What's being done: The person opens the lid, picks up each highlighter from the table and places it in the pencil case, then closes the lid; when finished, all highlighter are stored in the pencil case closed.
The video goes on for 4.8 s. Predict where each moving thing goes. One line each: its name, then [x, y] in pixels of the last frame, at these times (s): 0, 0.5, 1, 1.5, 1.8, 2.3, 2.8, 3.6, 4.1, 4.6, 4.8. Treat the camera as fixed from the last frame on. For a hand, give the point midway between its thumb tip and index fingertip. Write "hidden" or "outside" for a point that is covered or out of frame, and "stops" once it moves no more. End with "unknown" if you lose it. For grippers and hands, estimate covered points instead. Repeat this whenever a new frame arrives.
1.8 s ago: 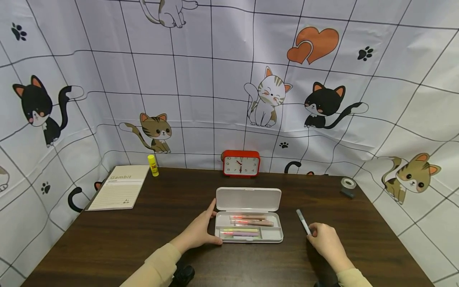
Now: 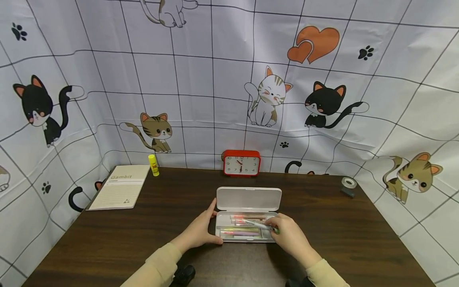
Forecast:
pale green highlighter: [261, 226] [246, 229] [240, 229] stops
right hand: [265, 228] [253, 229] [243, 228] [246, 225] [255, 222] [273, 218] [279, 214] [276, 211] [275, 206] [280, 205] [279, 207]

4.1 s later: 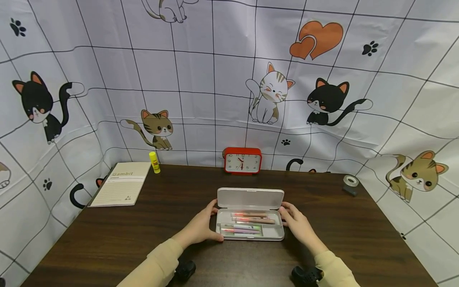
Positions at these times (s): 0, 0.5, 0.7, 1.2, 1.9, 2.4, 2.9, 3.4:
right hand: [276, 205] [281, 203] [280, 205] [278, 213] [276, 219] stops

